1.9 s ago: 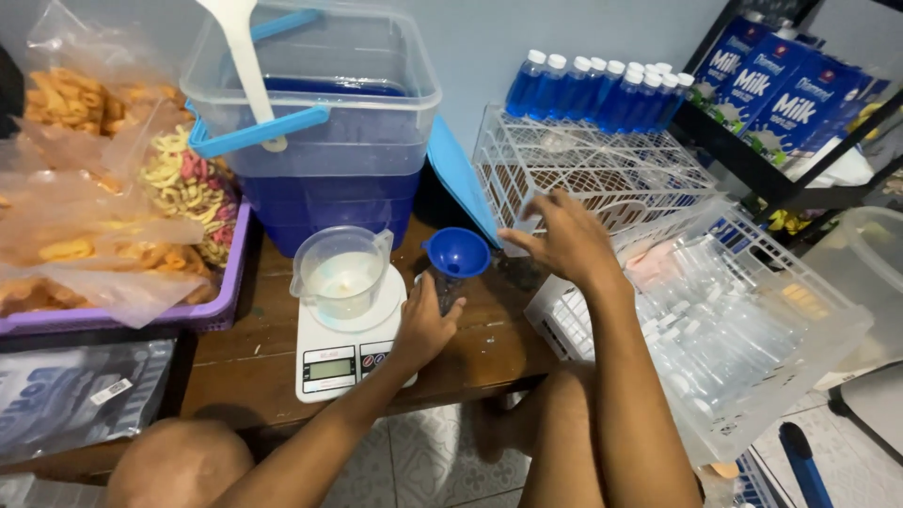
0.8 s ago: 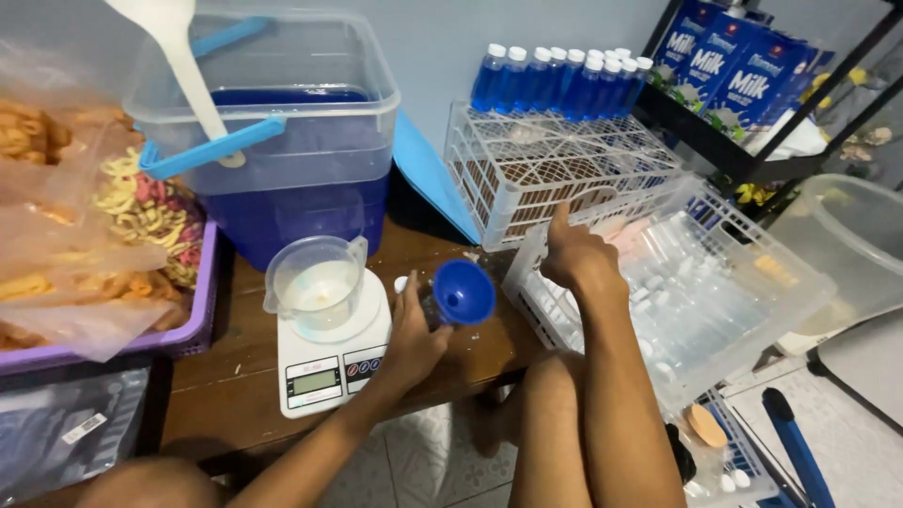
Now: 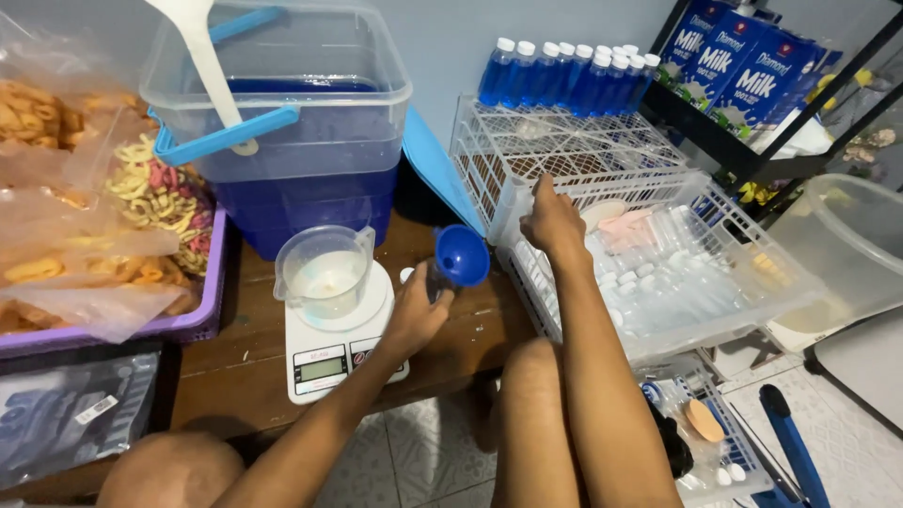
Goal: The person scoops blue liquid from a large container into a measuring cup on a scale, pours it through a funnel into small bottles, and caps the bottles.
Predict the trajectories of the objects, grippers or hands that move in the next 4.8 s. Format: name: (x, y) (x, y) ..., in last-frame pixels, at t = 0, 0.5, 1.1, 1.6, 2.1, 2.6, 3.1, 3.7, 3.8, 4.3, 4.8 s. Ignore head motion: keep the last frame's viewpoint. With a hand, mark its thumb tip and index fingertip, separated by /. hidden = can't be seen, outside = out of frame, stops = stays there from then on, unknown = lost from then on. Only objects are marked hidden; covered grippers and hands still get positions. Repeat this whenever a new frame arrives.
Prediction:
blue funnel: (460, 257) (436, 247) (443, 240) (444, 240) (440, 241) (432, 247) stops
white basket of empty bottles: (656, 268) (653, 266) (633, 263) stops
white plastic ladle: (203, 54) (203, 54) (203, 54) (203, 54) (203, 54) (203, 54) (182, 13) (284, 79) (293, 95) (291, 141) (281, 106)
left hand: (455, 286)/(439, 266) (452, 285)/(439, 277) (449, 287)/(436, 270) (448, 290)/(428, 269) (445, 303)/(414, 268) (373, 309)/(367, 288) (344, 307)/(292, 226) (313, 304)/(287, 234) (306, 303)/(288, 232) stops
right hand: (522, 222)/(537, 195) (513, 200)/(535, 184) (433, 276)/(429, 232) (422, 226)/(425, 210) (426, 217)/(429, 206) (419, 167)/(416, 164) (192, 71)/(196, 62) (312, 71)/(316, 65) (337, 85)/(334, 91) (320, 122)/(340, 125) (316, 101)/(308, 130)

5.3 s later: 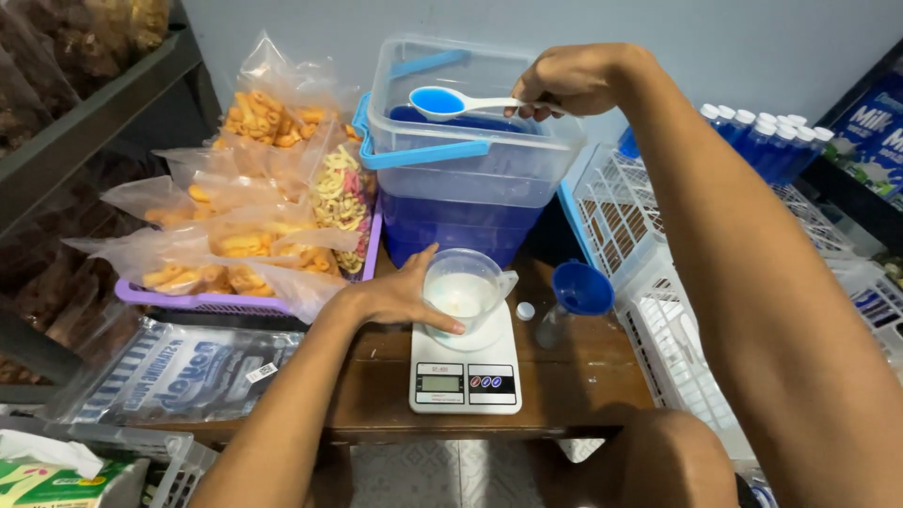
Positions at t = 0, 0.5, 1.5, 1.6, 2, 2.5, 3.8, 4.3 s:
white plastic ladle: (468, 103) (511, 97) (504, 270) (498, 275) (488, 277) (472, 258) hidden (492, 90)
right hand: (523, 112)/(531, 119) (575, 93)/(560, 118) (533, 255)/(551, 268) (525, 259)/(546, 272) (514, 260)/(524, 264) (504, 242)/(501, 237) (486, 140)/(488, 149) (542, 90)/(536, 113)

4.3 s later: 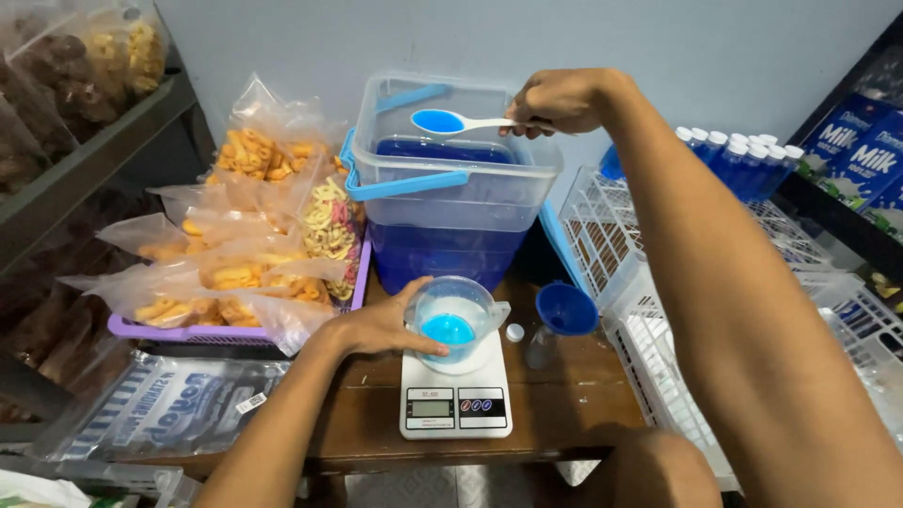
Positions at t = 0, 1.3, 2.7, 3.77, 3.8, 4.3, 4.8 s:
white plastic ladle: (468, 123) (491, 290) (490, 278) (486, 107) (485, 100) (458, 160) (442, 186)
right hand: (516, 121)/(511, 143) (517, 278)/(534, 289) (514, 271)/(520, 260) (508, 107)/(524, 111) (505, 100)/(522, 107) (476, 152)/(487, 148) (481, 177)/(475, 185)

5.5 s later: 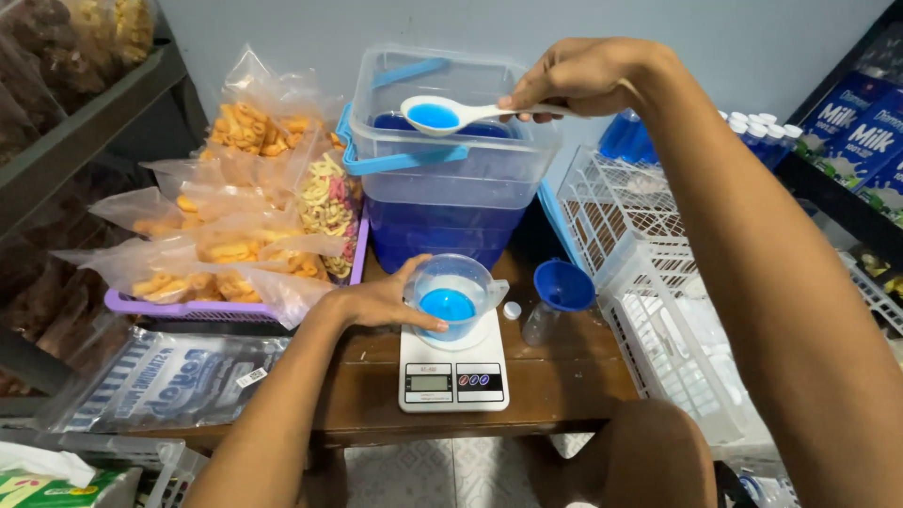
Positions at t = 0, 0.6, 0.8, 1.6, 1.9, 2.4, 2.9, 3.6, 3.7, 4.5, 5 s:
white plastic ladle: (467, 113) (495, 257) (493, 264) (509, 245) (502, 246) (487, 246) (493, 271) (452, 163) (446, 169) (454, 171) (451, 122)
right hand: (503, 113)/(525, 131) (521, 243)/(528, 250) (519, 247)/(523, 249) (525, 229)/(532, 222) (515, 232)/(528, 224) (514, 239)/(512, 225) (527, 255)/(522, 247) (490, 136)/(482, 143) (489, 138)/(481, 148) (497, 149)/(484, 160) (489, 119)/(497, 129)

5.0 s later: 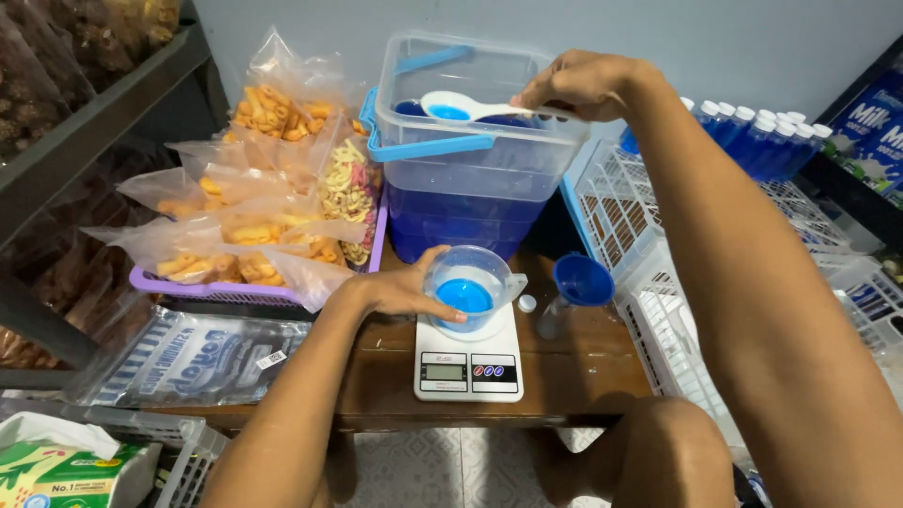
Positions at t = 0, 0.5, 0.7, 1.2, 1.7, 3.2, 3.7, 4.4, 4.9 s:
white plastic ladle: (477, 110) (528, 129) (538, 182) (528, 231) (530, 233) (411, 64) (431, 87) stops
clear measuring cup: (468, 288) (470, 289) (470, 290) (470, 289) (468, 291) (468, 288) (467, 291) (483, 294) (508, 274)
left hand: (460, 321)/(446, 245) (460, 320)/(451, 245) (460, 321)/(448, 244) (465, 323)/(450, 249) (465, 324)/(451, 249) (459, 322)/(448, 246) (460, 322)/(445, 244) (503, 320)/(493, 232) (541, 308)/(512, 190)
right hand: (517, 107)/(524, 118) (577, 119)/(570, 137) (580, 166)/(566, 175) (554, 211)/(554, 216) (552, 220)/(558, 219) (416, 84)/(415, 80) (467, 116)/(477, 89) (561, 233)/(553, 224) (549, 221)/(536, 227)

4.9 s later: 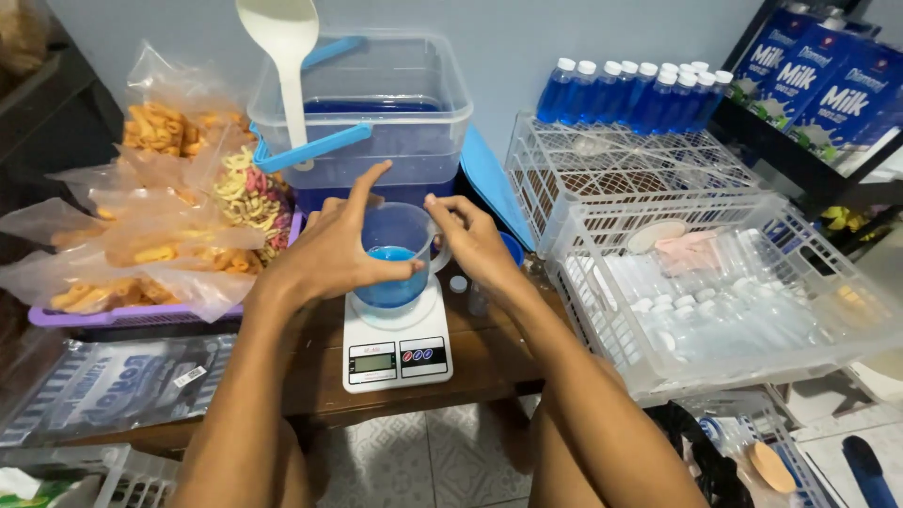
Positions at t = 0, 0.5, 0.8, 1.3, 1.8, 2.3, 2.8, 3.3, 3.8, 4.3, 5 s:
small clear plastic bottle: (478, 299) (478, 299) (478, 299) (478, 298) (460, 303) stops
clear measuring cup: (394, 255) (468, 219) (538, 185) (553, 207) (545, 227) (537, 230) (535, 230) (534, 226) (521, 225) (526, 231) (515, 222)
left hand: (415, 284)/(382, 172) (414, 170)/(403, 133) (461, 292)/(441, 225) (503, 296)/(485, 276) (476, 304)/(466, 289) stops
right hand: (428, 198)/(427, 206) (525, 154)/(506, 171) (612, 143)/(589, 148) (623, 152)/(601, 166) (592, 152)/(571, 176) (571, 154)/(554, 183) (574, 156)/(554, 182) (574, 154)/(554, 179) (559, 151)/(541, 179) (551, 150)/(538, 185) (535, 154)/(532, 188)

